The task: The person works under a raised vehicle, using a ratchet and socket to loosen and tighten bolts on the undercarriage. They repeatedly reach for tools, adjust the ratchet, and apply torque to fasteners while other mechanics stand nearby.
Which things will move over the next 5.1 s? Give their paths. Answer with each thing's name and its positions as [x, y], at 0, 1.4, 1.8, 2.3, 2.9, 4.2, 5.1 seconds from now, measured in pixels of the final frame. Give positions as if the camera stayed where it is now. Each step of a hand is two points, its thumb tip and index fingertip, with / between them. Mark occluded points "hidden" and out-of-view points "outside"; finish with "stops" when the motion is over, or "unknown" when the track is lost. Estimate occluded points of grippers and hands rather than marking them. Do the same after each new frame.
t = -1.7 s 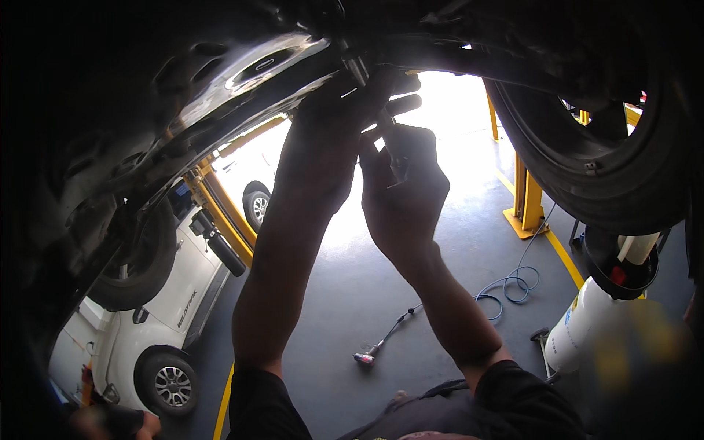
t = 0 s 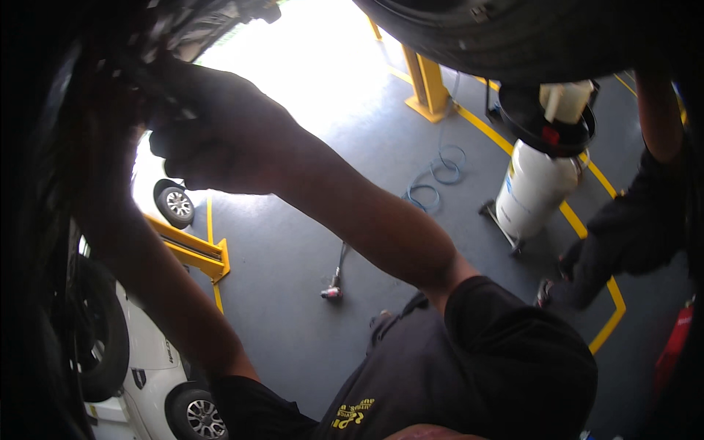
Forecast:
short chrome extension bar: [171, 101] outside outside outside hidden hidden hidden
left hand: [125, 59]/[130, 37] [384, 346]/[386, 355] [419, 361]/[416, 375] [592, 436]/[583, 439] unknown
right hand: [173, 56]/[157, 107] outside outside outside unknown

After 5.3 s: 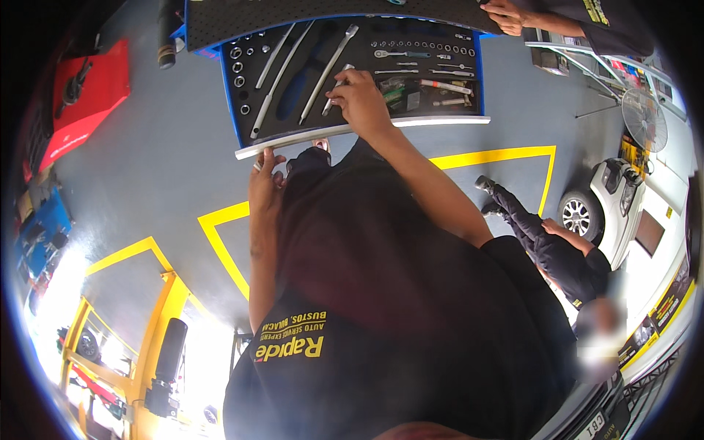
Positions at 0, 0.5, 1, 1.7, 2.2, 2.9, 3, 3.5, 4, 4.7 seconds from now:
deep chrome socket: [259, 165] [235, 165] [258, 115] [352, 78] [384, 40] [283, 107] [267, 125] [263, 178] [263, 211] [275, 119]
long chrome extension bar: hidden hidden hidden [424, 26] [515, 82] [420, 119] [408, 118] [414, 85] [377, 100] [343, 78]
blue tool drawer with socket set: [361, 88] [354, 83] [354, 83] [354, 83] [354, 83] [362, 79] [363, 78] [341, 64] [317, 24] [317, 24]
left hand: [267, 149]/[275, 148] [245, 158]/[255, 156] [269, 115]/[273, 110] [360, 57]/[354, 53] [377, 19]/[373, 18] [272, 85]/[268, 85] [250, 103]/[250, 100] [309, 210]/[320, 212] [248, 203]/[255, 200] [276, 117]/[278, 116]
right hand: [336, 101]/[332, 95] [332, 103]/[335, 100] [402, 33]/[403, 21] [425, 33]/[423, 25] [508, 78]/[509, 72] [429, 130]/[425, 115] [418, 131]/[414, 115] [418, 100]/[419, 83] [362, 87]/[356, 85] [346, 57]/[343, 56]

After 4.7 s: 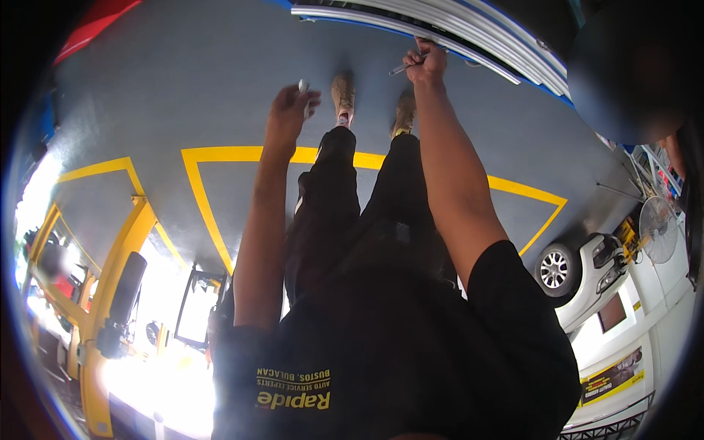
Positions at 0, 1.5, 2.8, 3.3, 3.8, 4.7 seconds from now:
deep chrome socket: [304, 92] hidden [228, 358] hidden hidden hidden
long chrome extension bar: [408, 65] hidden [168, 326] [216, 367] [208, 363] [199, 367]
ratchet with teal grip: hidden hidden hidden hidden [189, 342] [200, 373]
blue tool drawer with silver handle: [416, 32] [429, 45] hidden hidden hidden [233, 292]
left hand: [305, 92]/[308, 88] [327, 206]/[330, 195] [224, 363]/[229, 352] [223, 371]/[219, 367] [206, 362]/[205, 358] [204, 371]/[204, 368]
right hand: [423, 41]/[420, 38] [442, 63]/[435, 65] [164, 326]/[165, 322] [205, 364]/[206, 362] [190, 343]/[187, 340] [201, 376]/[198, 370]

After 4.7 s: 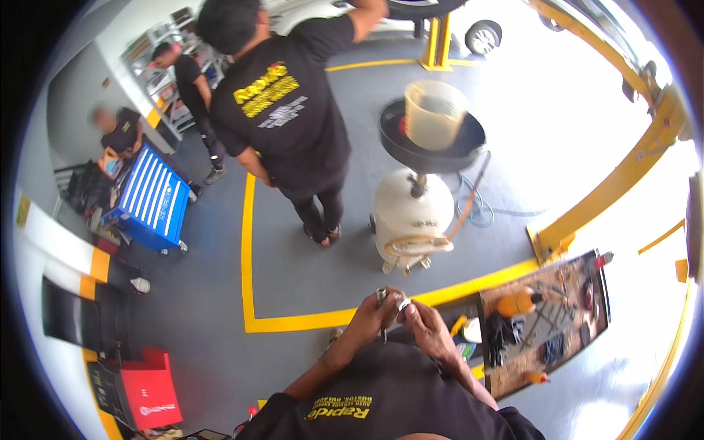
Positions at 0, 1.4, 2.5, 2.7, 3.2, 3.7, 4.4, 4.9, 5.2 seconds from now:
deep chrome socket: hidden hidden hidden hidden [229, 50] [252, 37] [275, 12] outside outside
long chrome extension bar: [383, 312] [175, 210] [190, 140] [202, 117] [236, 50] [249, 42] [297, 34] [313, 19] outside
ratchet with teal grip: [407, 310] [188, 187] [188, 131] [206, 117] [229, 58] [247, 47] [293, 43] [311, 29] [315, 6]
left hand: [396, 296]/[404, 301] [180, 197]/[182, 206] [191, 140]/[194, 139] [203, 118]/[207, 116] [226, 49]/[230, 48] [255, 31]/[253, 36] [310, 20]/[306, 26] [321, 3]/[317, 6] outside
right hand: [411, 308]/[403, 320] [183, 180]/[189, 194] [184, 129]/[189, 136] [199, 117]/[206, 120] [229, 55]/[230, 59] [247, 47]/[246, 48] [293, 43]/[289, 44] [314, 30]/[310, 30] [317, 3]/outside

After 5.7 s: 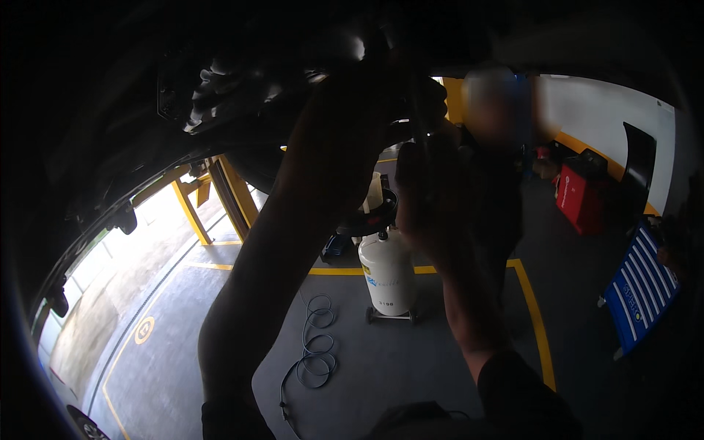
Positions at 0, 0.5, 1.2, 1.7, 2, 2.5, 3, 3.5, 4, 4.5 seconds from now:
long chrome extension bar: [417, 115] [418, 135] [437, 145] [439, 152] [392, 143] [395, 114] [413, 111] [419, 121] hidden hidden
ratchet with teal grip: [418, 181] [419, 174] [398, 187] [406, 185] [391, 188] [404, 166] [419, 180] [391, 185] [404, 170] [416, 157]
left hand: [398, 123]/[402, 84] [402, 116]/[413, 83] [413, 38]/[424, 28] [402, 60]/[422, 56] [391, 52]/[412, 52] [404, 105]/[416, 58] [396, 103]/[414, 72] [427, 59]/[437, 62] [436, 46]/[456, 66] [420, 36]/[447, 53]
right hand: [384, 162]/[410, 128] [408, 167]/[404, 133] [383, 184]/[418, 181] [390, 185]/[420, 166] [373, 163]/[376, 138] [383, 139]/[394, 124] [406, 128]/[390, 125] [429, 119]/[397, 142] [443, 105]/[431, 87] [438, 102]/[409, 74]

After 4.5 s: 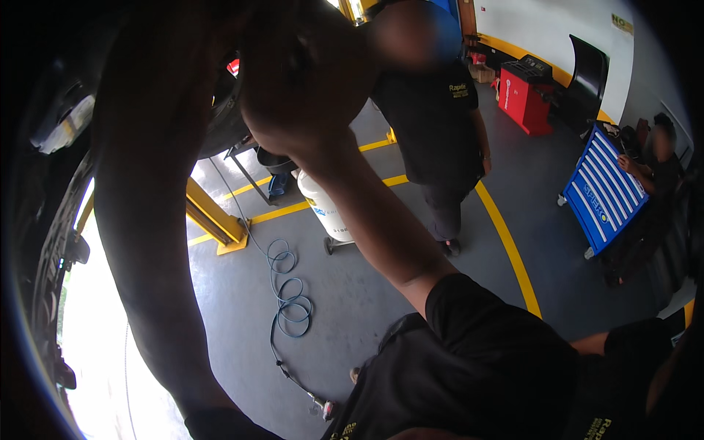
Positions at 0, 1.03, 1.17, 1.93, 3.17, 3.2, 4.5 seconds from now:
deep chrome socket: hidden outside hidden hidden [77, 123] [77, 124] hidden
long chrome extension bar: hidden [278, 4] hidden hidden [114, 160] [114, 161] hidden
ratchet with teal grip: [295, 57] [288, 63] hidden hidden [146, 201] [146, 202] [142, 174]
right hand: outside [342, 12]/[290, 6] [248, 52]/[275, 16] [276, 41]/outside [120, 194]/[118, 168] [119, 193]/[118, 168] [127, 177]/[131, 141]

